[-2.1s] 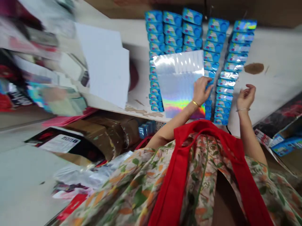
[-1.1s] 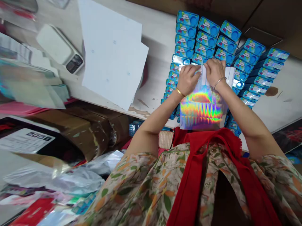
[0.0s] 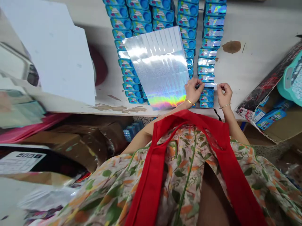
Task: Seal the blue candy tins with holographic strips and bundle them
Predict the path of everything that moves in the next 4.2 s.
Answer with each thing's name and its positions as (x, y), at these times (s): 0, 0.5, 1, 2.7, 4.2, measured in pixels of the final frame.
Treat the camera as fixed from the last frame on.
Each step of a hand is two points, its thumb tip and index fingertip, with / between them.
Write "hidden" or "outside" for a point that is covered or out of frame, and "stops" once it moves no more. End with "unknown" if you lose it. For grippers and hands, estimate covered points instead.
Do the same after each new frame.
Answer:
holographic sticker sheet: (159, 69) (159, 69) (162, 69) (156, 70) (169, 69)
left hand: (203, 84)/(202, 86) (206, 84)/(202, 83) (188, 68)/(187, 67) (167, 81)/(164, 85) (181, 69)/(179, 65)
right hand: (218, 85)/(218, 89) (214, 86)/(215, 87) (221, 79)/(220, 76) (187, 78)/(182, 83) (220, 76)/(219, 76)

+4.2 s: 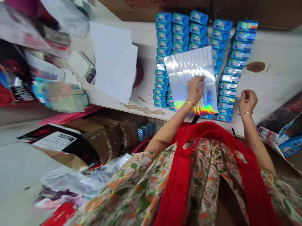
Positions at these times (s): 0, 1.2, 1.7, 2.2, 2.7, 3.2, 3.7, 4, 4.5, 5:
holographic strip: hidden hidden (197, 96) (228, 112) (226, 110) (227, 113) hidden hidden hidden hidden
left hand: (205, 82)/(203, 79) (181, 74)/(180, 75) (194, 92)/(189, 96) unknown
right hand: (240, 92)/(239, 92) (176, 51)/(181, 56) (205, 92)/(201, 95) (234, 111)/(233, 115) (232, 110)/(232, 111) (234, 106)/(235, 108) (198, 62)/(200, 64) (173, 50)/(177, 57) (174, 48)/(179, 55) (203, 82)/(196, 86)

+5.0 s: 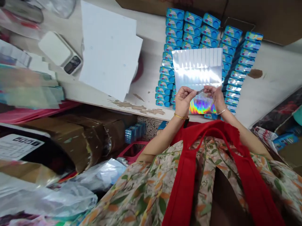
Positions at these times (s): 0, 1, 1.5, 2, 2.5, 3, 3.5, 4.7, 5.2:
holographic sticker sheet: (198, 78) (198, 78) (198, 78) (198, 78) (198, 78) (198, 78) (198, 78) (201, 87) (203, 86)
row of blue candy tins: (238, 75) (238, 75) (238, 75) (238, 75) (231, 87) (233, 87) (251, 94) (259, 86) (259, 86)
holographic strip: (201, 92) (229, 119) (226, 117) (226, 118) hidden hidden hidden hidden hidden
left hand: (197, 88)/(191, 93) (224, 116)/(223, 117) (222, 116)/(222, 116) (224, 117)/(223, 114) (222, 121)/(232, 106) (228, 121)/(239, 108) (239, 130)/(254, 118) (177, 52)/(177, 53) (179, 57)/(179, 55)
right hand: (216, 84)/(203, 87) (237, 120)/(233, 122) (233, 117)/(230, 119) (231, 121)/(228, 116) (234, 53)/(240, 43) (234, 58)/(238, 47) (256, 68)/(263, 58) (190, 54)/(186, 49) (184, 54)/(183, 53)

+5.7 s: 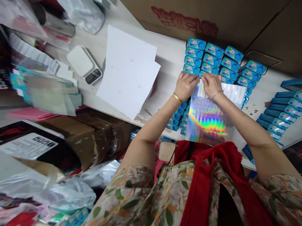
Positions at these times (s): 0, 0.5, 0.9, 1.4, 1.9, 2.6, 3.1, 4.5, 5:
holographic sticker sheet: (213, 114) (215, 112) (211, 112) (211, 112) (211, 112) (214, 112) (214, 111) (199, 121) (199, 118)
holographic strip: hidden (198, 91) (236, 82) (258, 71) (253, 71) (257, 69) stops
left hand: (199, 81)/(200, 82) (190, 89)/(187, 91) (228, 76)/(220, 81) (247, 65)/(244, 67) (246, 68)/(245, 59) (194, 90)/(188, 87) unknown
right hand: (201, 75)/(200, 80) (207, 79)/(199, 76) (243, 80)/(237, 88) (266, 67)/(256, 75) (259, 73)/(253, 72) (231, 102)/(239, 87) (220, 105)/(230, 88) (220, 104)/(225, 108) (225, 100)/(225, 106)

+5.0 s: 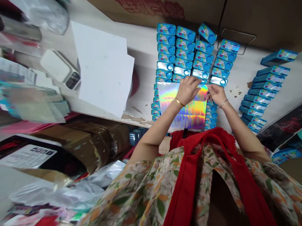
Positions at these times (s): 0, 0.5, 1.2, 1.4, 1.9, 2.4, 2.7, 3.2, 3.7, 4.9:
holographic sticker sheet: (184, 107) (185, 105) (185, 103) (185, 103) (185, 103) (185, 103) (188, 103) (190, 102) stops
holographic strip: hidden (210, 73) (220, 79) (227, 72) (229, 59) (226, 59) (226, 56) stops
holographic strip: hidden hidden hidden hidden hidden hidden hidden hidden (213, 82) (223, 67)
left hand: (199, 88)/(199, 82) (206, 87)/(208, 87) (214, 73)/(208, 77) (220, 66)/(214, 71) (223, 54)/(218, 58) (223, 55)/(218, 50) (203, 80)/(198, 80) (206, 83)/(207, 83) (208, 76)/(202, 81) (217, 65)/(212, 63)
right hand: (204, 84)/(207, 91) (206, 79)/(209, 86) (228, 78)/(221, 85) (234, 70)/(230, 79) (234, 58)/(231, 68) (228, 67)/(224, 71) (213, 78)/(212, 77) (209, 78)/(208, 85) (228, 79)/(214, 81) unknown

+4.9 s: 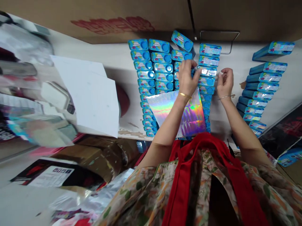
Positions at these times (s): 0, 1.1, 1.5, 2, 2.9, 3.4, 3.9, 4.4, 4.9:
holographic strip: hidden (191, 97) (211, 83) (208, 81) (205, 79) stops
holographic strip: hidden hidden hidden hidden hidden hidden hidden (189, 106) (209, 97)
left hand: (202, 70)/(198, 68) (184, 95)/(179, 97) (204, 78)/(200, 82) (204, 77)/(196, 70) (183, 93)/(183, 90) (185, 91)/(184, 91) (188, 93)/(189, 92) (186, 107)/(185, 109) (201, 91)/(198, 94)

